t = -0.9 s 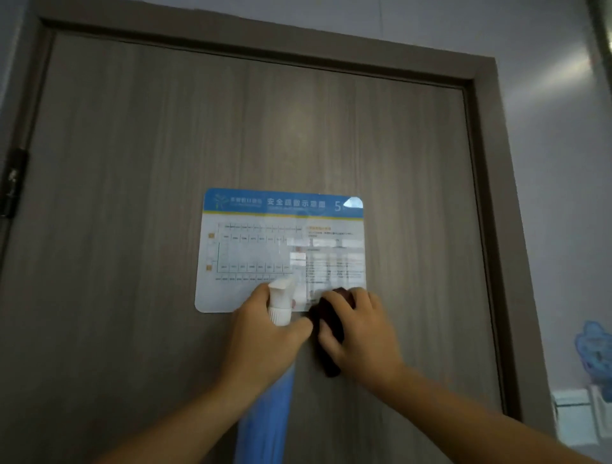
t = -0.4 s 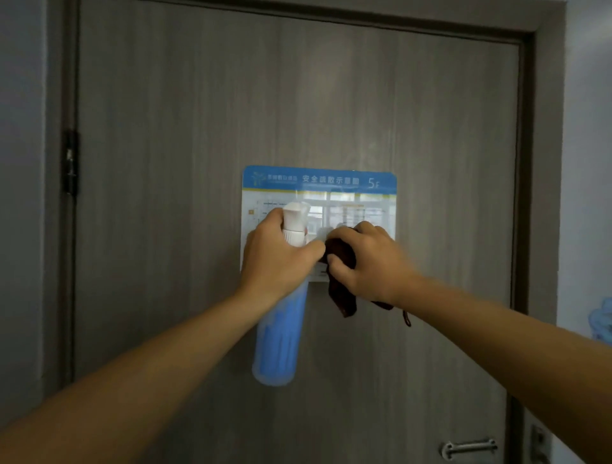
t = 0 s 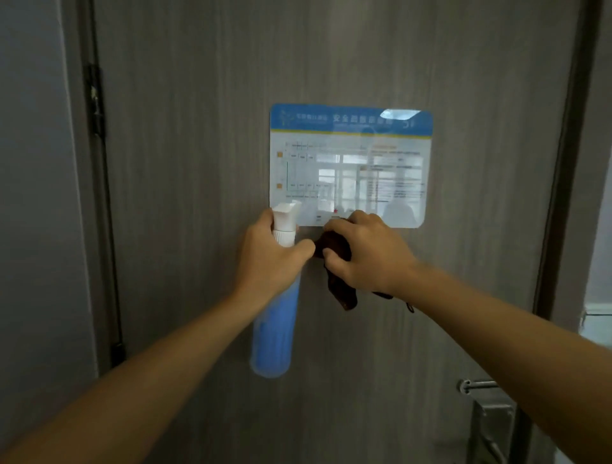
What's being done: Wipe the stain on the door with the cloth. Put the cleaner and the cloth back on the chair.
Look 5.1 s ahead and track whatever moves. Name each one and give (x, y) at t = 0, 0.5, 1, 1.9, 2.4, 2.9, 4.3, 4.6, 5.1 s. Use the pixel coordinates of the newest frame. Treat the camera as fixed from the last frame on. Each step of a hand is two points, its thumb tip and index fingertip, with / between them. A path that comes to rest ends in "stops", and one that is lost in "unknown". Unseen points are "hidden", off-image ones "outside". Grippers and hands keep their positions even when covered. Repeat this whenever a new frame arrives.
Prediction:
spray bottle of blue cleaner: (279, 297) (267, 391) outside hidden hidden hidden hidden hidden hidden
dark brown cloth: (338, 258) (315, 361) outside hidden hidden hidden hidden hidden hidden
left hand: (305, 246)/(296, 231) (288, 350)/(278, 334) outside unknown
right hand: (324, 252)/(325, 233) (305, 363)/(304, 337) outside unknown

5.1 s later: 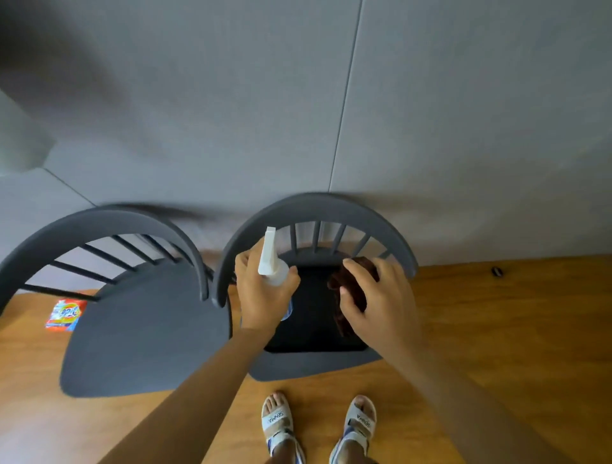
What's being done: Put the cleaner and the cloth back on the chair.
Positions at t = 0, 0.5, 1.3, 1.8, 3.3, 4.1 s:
spray bottle of blue cleaner: (276, 276) (281, 280) (276, 262) stops
dark brown cloth: (350, 292) (324, 314) (328, 311) (327, 308) (331, 289) (334, 304)
left hand: (293, 270)/(271, 242) (294, 277)/(275, 262) (288, 259)/(269, 246) (291, 262)/(260, 246) (330, 304)/(323, 280) (315, 295)/(307, 289)
right hand: (346, 288)/(351, 261) (320, 313)/(323, 293) (326, 307)/(330, 291) (324, 304)/(328, 288) (337, 291)/(333, 279) (352, 297)/(353, 291)

